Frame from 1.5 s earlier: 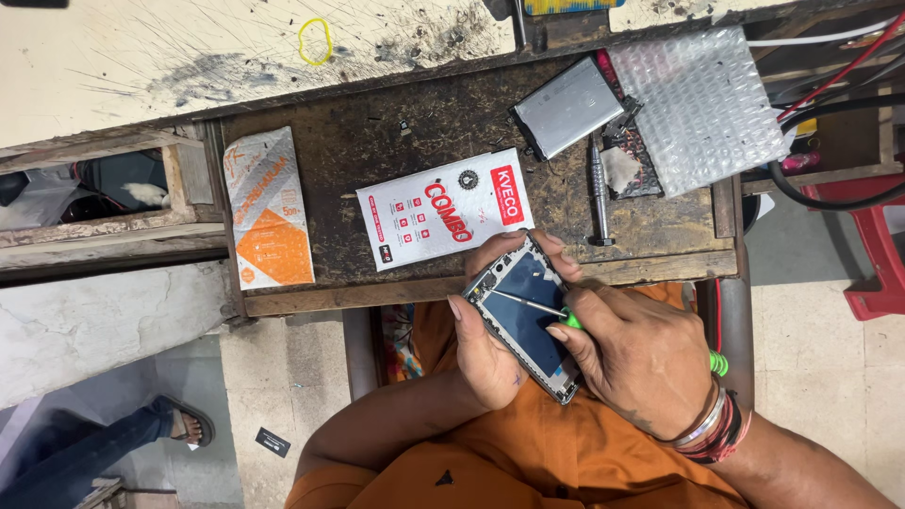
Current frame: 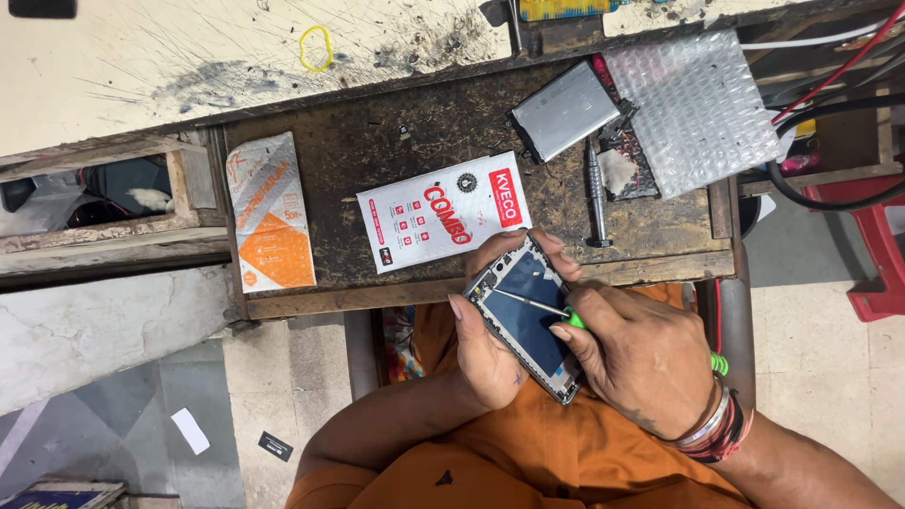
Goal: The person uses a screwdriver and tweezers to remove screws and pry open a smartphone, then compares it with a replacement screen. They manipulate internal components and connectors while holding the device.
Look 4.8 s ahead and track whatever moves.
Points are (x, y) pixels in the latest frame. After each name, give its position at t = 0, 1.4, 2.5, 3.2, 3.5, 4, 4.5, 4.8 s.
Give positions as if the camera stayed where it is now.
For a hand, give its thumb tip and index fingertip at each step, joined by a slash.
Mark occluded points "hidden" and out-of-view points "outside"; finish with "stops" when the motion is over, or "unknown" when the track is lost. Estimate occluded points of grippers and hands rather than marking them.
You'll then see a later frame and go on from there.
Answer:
opened smartphone: (526, 317) (509, 301) (481, 367) (450, 385) (447, 371) (431, 370) (418, 386) (422, 397)
green-handled screwdriver tool: (577, 320) (565, 310) (540, 362) (518, 374) (511, 366) (499, 362) (486, 373) (490, 381)
left hand: (440, 301)/(517, 236) (429, 285)/(503, 226) (404, 352)/(481, 287) (379, 375)/(452, 310) (374, 361)/(452, 302) (364, 356)/(439, 293) (346, 372)/(425, 309) (353, 378)/(429, 316)
right hand: (551, 325)/(570, 298) (538, 311)/(557, 289) (512, 378)/(534, 348) (485, 394)/(506, 367) (480, 388)/(503, 358) (466, 381)/(490, 354) (450, 392)/(475, 362) (453, 400)/(478, 369)

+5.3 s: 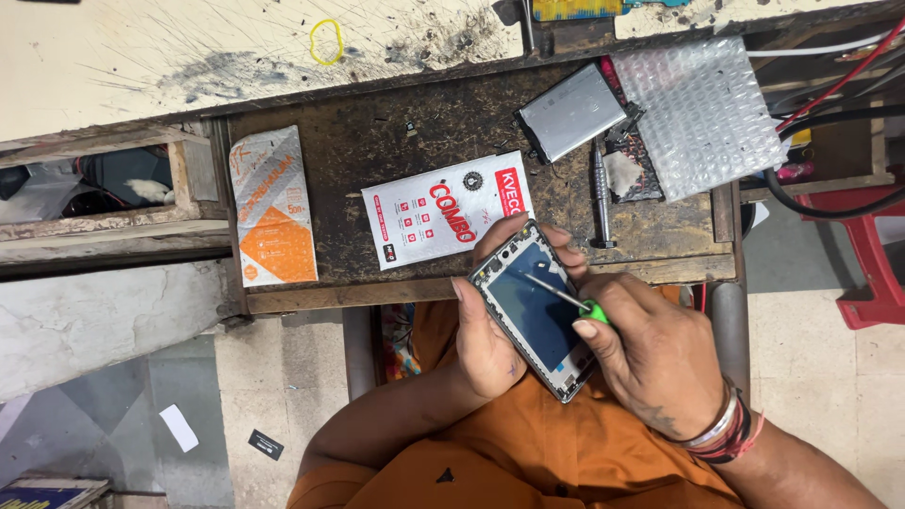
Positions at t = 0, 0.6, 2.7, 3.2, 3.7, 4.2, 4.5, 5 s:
opened smartphone: (534, 311) (498, 321) (388, 93) (386, 75) (382, 76) (367, 112) (358, 141) (476, 207)
green-handled screwdriver tool: (597, 312) (655, 285) outside outside outside outside outside hidden
left hand: (443, 281)/(514, 221) (446, 224)/(528, 206) (345, 74)/(407, 59) (346, 60)/(406, 33) (345, 50)/(416, 39) (298, 62)/(366, 33) (268, 98)/(334, 38) (450, 239)/(458, 182)
right hand: (571, 315)/(581, 300) (602, 273)/(613, 263) outside outside outside outside (493, 171)/(480, 146) (545, 285)/(526, 278)

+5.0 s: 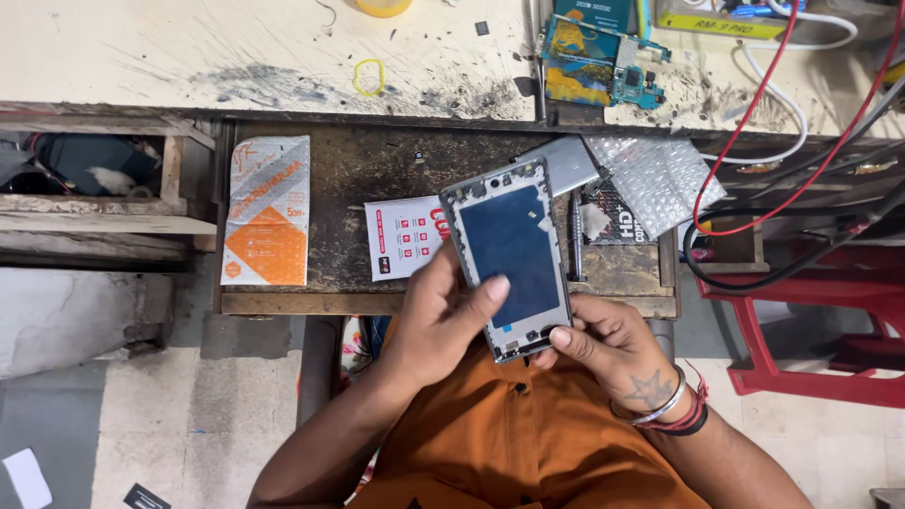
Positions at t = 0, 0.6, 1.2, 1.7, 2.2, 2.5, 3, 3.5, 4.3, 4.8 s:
opened smartphone: (509, 259) (489, 274) (407, 223) (455, 226) (519, 246) (452, 213) (458, 225) (474, 238) (499, 214) (428, 228)
left hand: (503, 282)/(503, 235) (425, 263)/(523, 228) (386, 267)/(427, 198) (460, 282)/(462, 212) (480, 254)/(530, 207) (397, 235)/(461, 170) (405, 241)/(470, 187) (410, 256)/(468, 189) (500, 258)/(473, 178) (433, 224)/(452, 185)
right hand: (555, 334)/(535, 326) (546, 331)/(529, 330) (526, 353)/(508, 285) (551, 368)/(537, 287) (554, 354)/(550, 258) (530, 370)/(509, 300) (524, 364)/(518, 280) (520, 354)/(512, 271) (551, 280)/(555, 254) (818, 215)/(813, 203)

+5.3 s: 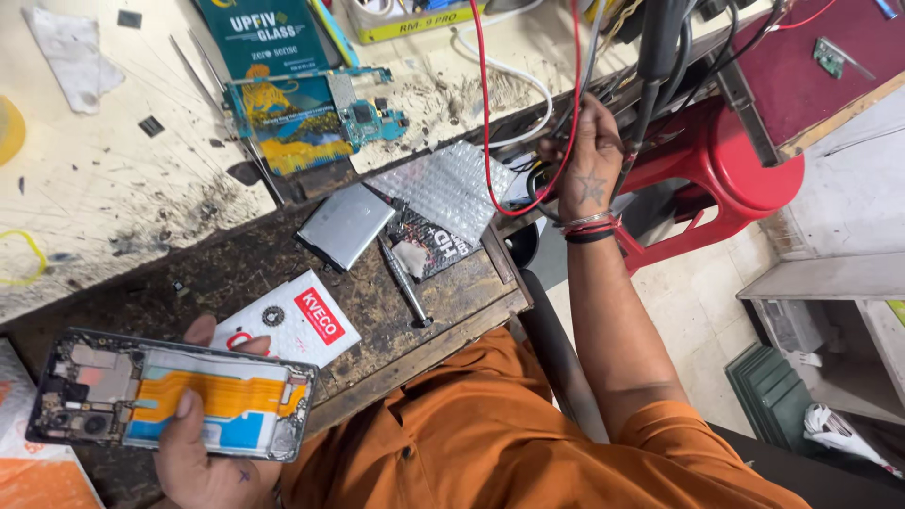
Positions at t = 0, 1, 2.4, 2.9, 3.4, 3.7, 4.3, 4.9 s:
opened smartphone: (175, 396) (153, 401) (227, 370) (231, 370) (228, 378) (227, 379) (230, 383) (235, 382)
left hand: (187, 387)/(210, 326) (180, 375)/(188, 318) (268, 362)/(232, 302) (274, 363)/(235, 306) (288, 358)/(245, 314) (287, 357)/(247, 315) (295, 361)/(256, 318) (299, 358)/(262, 315)
right hand: (584, 107)/(577, 92) (543, 118)/(547, 119) (351, 325)/(367, 318) (351, 323)/(366, 318) (350, 308)/(362, 307) (348, 305)/(364, 304) (384, 307)/(364, 287) (356, 325)/(342, 300)

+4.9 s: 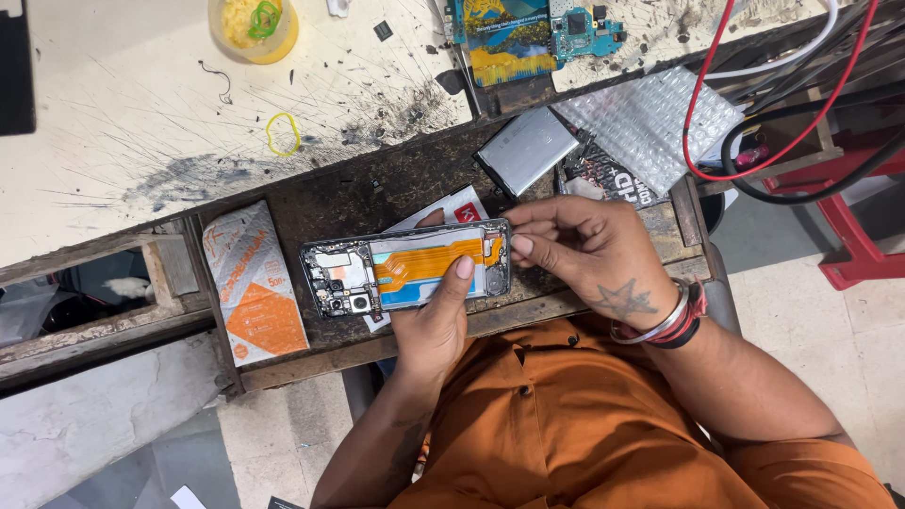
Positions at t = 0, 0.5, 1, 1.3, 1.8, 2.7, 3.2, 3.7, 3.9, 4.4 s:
small SIM card tray: hidden hidden hidden hidden (508, 236) (513, 225) (532, 141) (416, 34) (402, 22) outside
left hand: (461, 263)/(436, 218) (476, 263)/(451, 220) (476, 260)/(452, 216) (465, 259)/(439, 216) (463, 259)/(436, 217) (454, 256)/(424, 216) (453, 253)/(424, 213) (453, 247)/(434, 205) (452, 248)/(438, 208) (437, 258)/(422, 209)
right hand: (520, 244)/(510, 217) (523, 238)/(508, 211) (521, 236)/(506, 213) (513, 239)/(490, 213) (514, 242)/(491, 216) (526, 226)/(508, 204) (546, 143)/(544, 122) (416, 33)/(404, 25) outside unknown

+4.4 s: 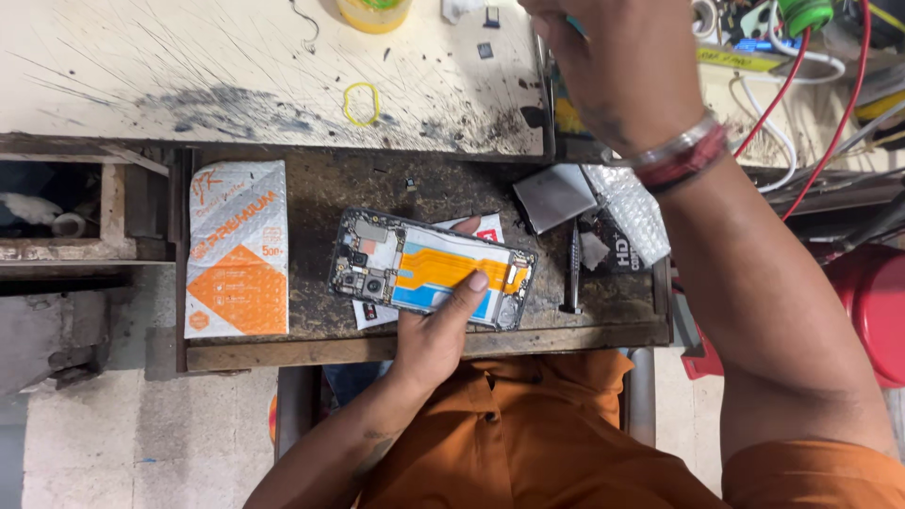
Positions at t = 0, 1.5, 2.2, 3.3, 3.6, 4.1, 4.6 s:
opened smartphone: (431, 270) (446, 287) (387, 271) (342, 269) (352, 261) (440, 222) (432, 237)
long metal tweezers: (546, 99) (546, 99) (546, 99) (527, 288) (560, 281) (650, 274) (630, 289)
left hand: (480, 278)/(467, 228) (502, 290)/(494, 246) (445, 283)/(429, 237) (396, 286)/(383, 241) (406, 276)/(390, 227) (492, 249)/(487, 205) (488, 255)/(486, 218)

